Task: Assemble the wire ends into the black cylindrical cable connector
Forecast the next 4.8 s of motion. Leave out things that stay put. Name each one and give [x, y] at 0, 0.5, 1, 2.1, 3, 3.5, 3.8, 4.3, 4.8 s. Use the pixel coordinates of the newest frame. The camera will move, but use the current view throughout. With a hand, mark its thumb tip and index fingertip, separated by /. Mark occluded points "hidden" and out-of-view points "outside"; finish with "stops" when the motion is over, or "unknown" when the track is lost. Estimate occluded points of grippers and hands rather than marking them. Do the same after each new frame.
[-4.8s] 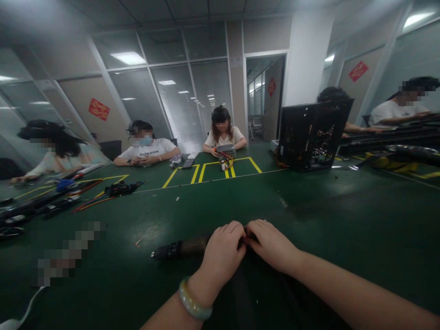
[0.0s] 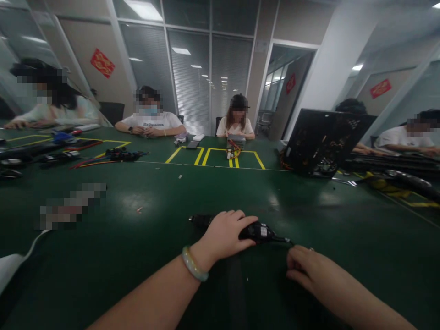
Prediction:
black cylindrical tool with cable: [230, 228] [209, 218] [215, 229] [214, 228] [210, 230] stops
small brass terminal: hidden [256, 213] [256, 243] hidden hidden hidden hidden hidden hidden
left hand: [256, 243]/[257, 218] [230, 220]/[237, 203] [252, 236]/[255, 227] [252, 238]/[256, 233] [248, 238]/[250, 236] [250, 237]/[250, 234] [253, 239]/[250, 235] [254, 240]/[251, 234] [251, 238]/[251, 234]
right hand: [292, 271]/[293, 274] [255, 219]/[257, 216] [265, 243]/[263, 245] [263, 237]/[263, 239] [257, 236]/[255, 238] stops

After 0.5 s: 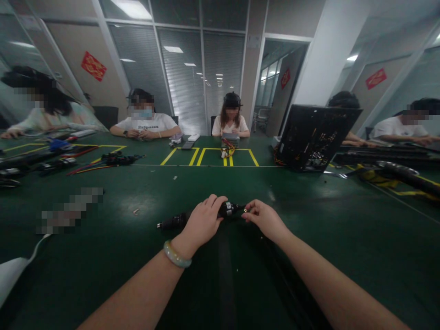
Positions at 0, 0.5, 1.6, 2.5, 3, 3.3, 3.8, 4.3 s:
black cylindrical tool with cable: [201, 216] [205, 226] [205, 226] [202, 228] stops
small brass terminal: [245, 210] [246, 237] hidden hidden hidden hidden hidden hidden
left hand: [221, 217]/[227, 201] [241, 231]/[244, 223] [241, 233]/[246, 229] [238, 233]/[239, 231] stops
right hand: [244, 215]/[246, 212] [254, 237]/[252, 239] [252, 232]/[252, 234] [246, 231]/[244, 233] stops

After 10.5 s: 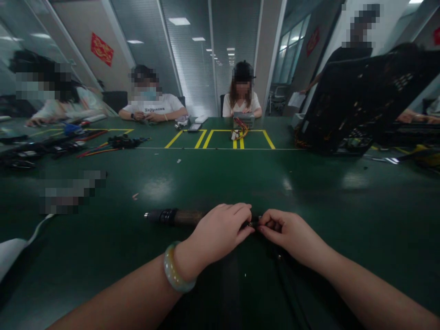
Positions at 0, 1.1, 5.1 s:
black cylindrical tool with cable: [202, 219] [200, 220] [223, 229]
left hand: [252, 231]/[250, 224] [251, 229]/[249, 228] [266, 263]/[271, 227]
right hand: [261, 228]/[261, 231] [262, 226]/[262, 229] [283, 246]/[272, 247]

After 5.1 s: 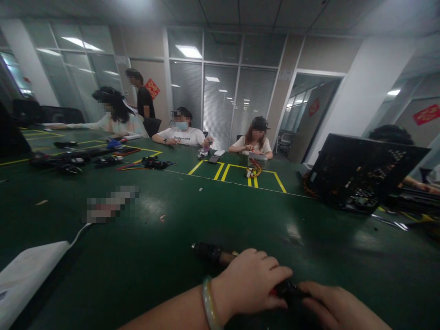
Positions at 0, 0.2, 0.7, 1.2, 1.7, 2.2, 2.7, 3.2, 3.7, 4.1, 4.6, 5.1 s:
black cylindrical tool with cable: [244, 269] [234, 261] [221, 249] [222, 251] [224, 259] [228, 248] [227, 251] stops
small brass terminal: hidden hidden hidden [271, 280] [280, 266] [278, 263] [276, 258] [273, 266] [272, 266] [271, 266] hidden hidden
left hand: [291, 314]/[293, 274] [284, 293]/[279, 254] [270, 266]/[264, 244] [270, 257]/[266, 245] [266, 268]/[267, 255] [271, 264]/[266, 253] [268, 267]/[269, 262] [271, 270]/[270, 264] [274, 273]/[271, 267] [274, 275]/[272, 265] [272, 270]/[272, 267] [272, 268]/[272, 265]
right hand: [305, 300]/[293, 298] [292, 273]/[282, 275] [289, 258]/[284, 253] [291, 294]/[292, 295] [286, 272]/[288, 274] [283, 271]/[284, 274] [281, 263]/[281, 263] [283, 272]/[283, 274] [280, 271]/[277, 273] [279, 270]/[276, 273] [278, 270]/[277, 274] [278, 268]/[275, 270]

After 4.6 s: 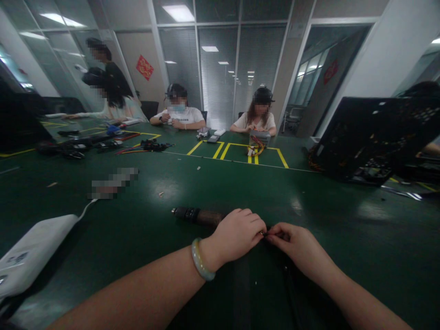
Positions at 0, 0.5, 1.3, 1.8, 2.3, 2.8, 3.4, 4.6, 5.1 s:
black cylindrical tool with cable: [220, 220] [220, 221] [217, 218] [214, 214] stops
left hand: [263, 237]/[263, 234] [263, 235]/[263, 232] [257, 231]/[258, 230] [252, 229]/[252, 222] stops
right hand: [269, 236]/[268, 240] [269, 235]/[267, 237] [266, 234]/[265, 235] [261, 230]/[260, 230] stops

